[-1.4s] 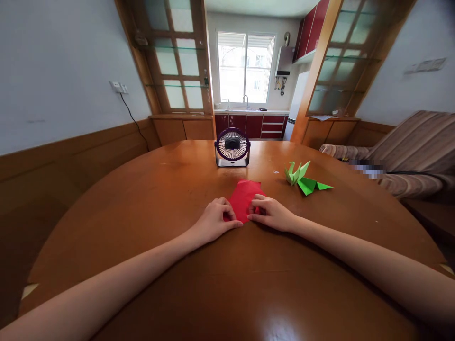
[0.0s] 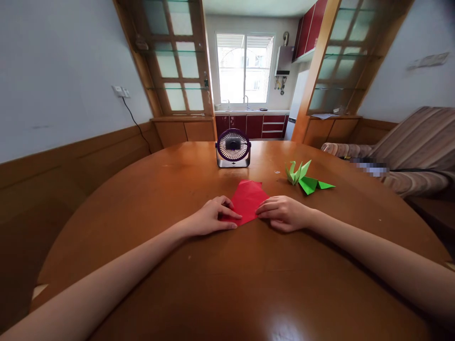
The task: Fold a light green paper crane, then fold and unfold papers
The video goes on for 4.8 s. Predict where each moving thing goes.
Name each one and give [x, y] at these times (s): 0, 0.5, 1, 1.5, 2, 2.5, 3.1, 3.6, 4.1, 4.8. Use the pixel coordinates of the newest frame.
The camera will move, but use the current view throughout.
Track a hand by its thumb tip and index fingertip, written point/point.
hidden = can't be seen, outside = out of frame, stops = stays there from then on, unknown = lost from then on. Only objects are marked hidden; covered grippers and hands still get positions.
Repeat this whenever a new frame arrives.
red origami paper: [246, 202] [248, 198] [246, 199] [243, 223] [242, 220] [243, 220] [242, 224] stops
left hand: [237, 228]/[242, 220] [241, 222]/[247, 219] [245, 224]/[251, 223] [246, 225]/[244, 202] [246, 226]/[243, 198] [246, 224]/[242, 201] [245, 224]/[240, 189] [245, 214]/[241, 191] [241, 209]/[239, 188] [239, 205]/[241, 196]
right hand: [270, 220]/[257, 223] [266, 221]/[252, 224] [261, 208]/[252, 201] [256, 201]/[248, 200] [245, 196]/[241, 189] [247, 201]/[239, 181] [252, 205]/[241, 194] [249, 201]/[245, 200] [254, 204]/[249, 203] [256, 202]/[249, 200]

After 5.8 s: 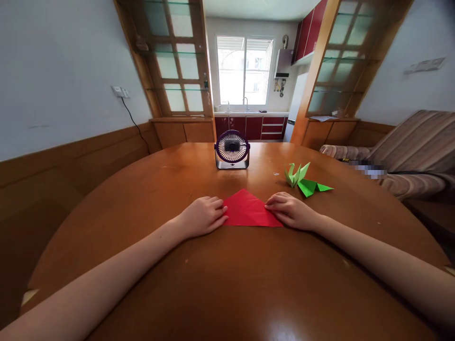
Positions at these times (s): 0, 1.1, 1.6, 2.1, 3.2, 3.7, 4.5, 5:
red origami paper: [246, 209] [245, 210] [245, 209] [245, 208] [244, 202] [244, 200] [244, 202] [245, 203]
left hand: [227, 217]/[225, 213] [226, 219]/[229, 212] [230, 226]/[231, 211] [231, 228]/[230, 213] [220, 204]/[219, 192] [244, 226]/[249, 210] [224, 207]/[225, 203] [230, 208]/[228, 201]
right hand: [274, 212]/[263, 212] [269, 231]/[263, 217] [269, 223]/[265, 218] [271, 224]/[263, 219] [271, 206]/[270, 200] [268, 214]/[249, 213] [268, 209]/[276, 213] [262, 209]/[259, 202]

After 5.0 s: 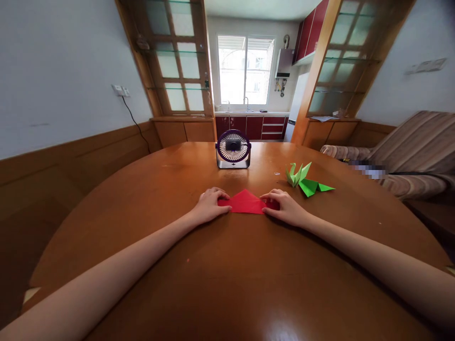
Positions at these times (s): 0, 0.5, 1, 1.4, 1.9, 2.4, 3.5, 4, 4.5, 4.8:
red origami paper: [246, 203] [246, 205] [247, 204] [245, 201] [240, 213] [245, 214] [239, 211] [238, 212] [243, 218] [240, 216]
left hand: [230, 207]/[229, 201] [232, 210]/[234, 202] [233, 211]/[234, 196] [236, 207]/[233, 201] [222, 204]/[231, 210] [245, 226]/[254, 217] [267, 239]/[268, 217] [273, 235]/[266, 212] [237, 212]/[242, 211] [214, 208]/[224, 203]
right hand: [263, 209]/[260, 202] [264, 210]/[262, 207] [264, 211]/[259, 204] [263, 209]/[259, 197] [267, 215]/[259, 216] [271, 220]/[260, 220] [270, 208]/[273, 209] [275, 206]/[275, 210] [279, 218]/[268, 220] [279, 218]/[269, 220]

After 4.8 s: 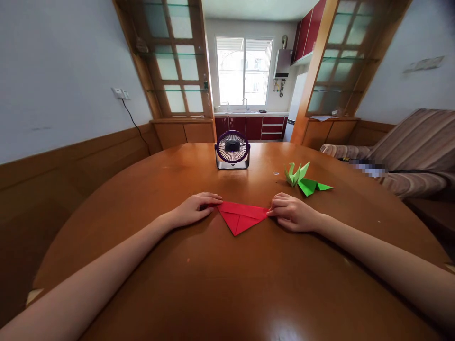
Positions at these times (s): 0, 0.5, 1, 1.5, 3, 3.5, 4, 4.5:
left hand: [214, 208]/[224, 204] [215, 221]/[223, 210] [219, 213]/[223, 200] [210, 211]/[217, 209] [219, 208]/[214, 208] [224, 216]/[222, 216] [215, 208]/[212, 210] [227, 216]/[228, 210]
right hand: [278, 217]/[268, 220] [276, 215]/[267, 218] [276, 211]/[267, 212] [276, 212]/[267, 212] [264, 211]/[268, 212] [265, 210]/[266, 211] [270, 204]/[270, 205] [266, 207]/[267, 206]

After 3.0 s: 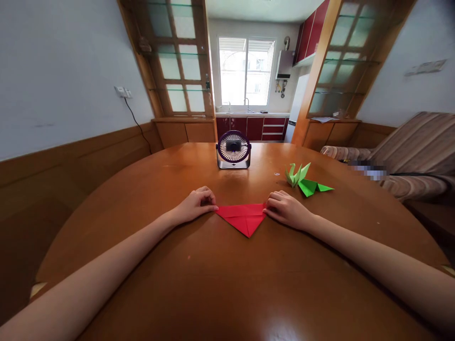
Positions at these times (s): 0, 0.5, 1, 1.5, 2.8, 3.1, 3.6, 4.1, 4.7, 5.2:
red origami paper: [244, 217] [244, 218] [244, 217] [246, 217] [244, 212] [242, 188] [240, 203] [237, 199] [239, 196] [243, 195]
left hand: [219, 207]/[214, 207] [224, 215]/[222, 215] [216, 207]/[212, 208] [228, 215]/[228, 209] [229, 203]/[224, 201] [220, 198]/[219, 202] [234, 225]/[227, 220] [241, 215]/[234, 208] [238, 211]/[231, 214] [232, 203]/[233, 203]
right hand: [264, 210]/[268, 212] [265, 210]/[266, 211] [270, 204]/[270, 205] [266, 207]/[267, 206] [266, 205]/[268, 205] [272, 187]/[272, 189] [265, 195]/[265, 200] [252, 192]/[250, 194] [252, 190]/[256, 180] [240, 205]/[238, 202]

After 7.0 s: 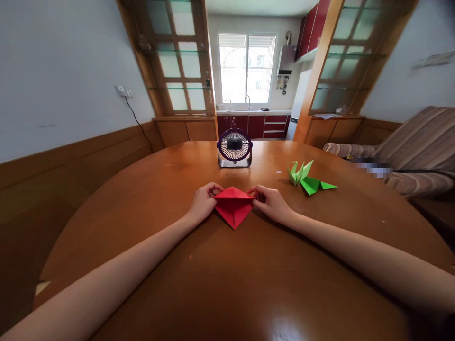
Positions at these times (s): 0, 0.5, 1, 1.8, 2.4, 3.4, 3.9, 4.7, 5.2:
red origami paper: [234, 206] [231, 208] [238, 209] [234, 213] [237, 215] [237, 212] stops
left hand: [223, 198]/[224, 193] [219, 188]/[231, 187] [224, 194]/[228, 197] [226, 198]/[224, 194] [235, 205]/[239, 202] [242, 219]/[239, 197] [234, 213]/[232, 195] [240, 217]/[244, 202] [244, 213]/[242, 198]
right hand: [253, 201]/[247, 196] [247, 205]/[240, 197] [251, 197]/[241, 196] [253, 191]/[244, 196] [250, 202]/[246, 202] [249, 219]/[245, 221] [257, 229]/[246, 227] [254, 224]/[250, 222] [255, 233]/[252, 233]

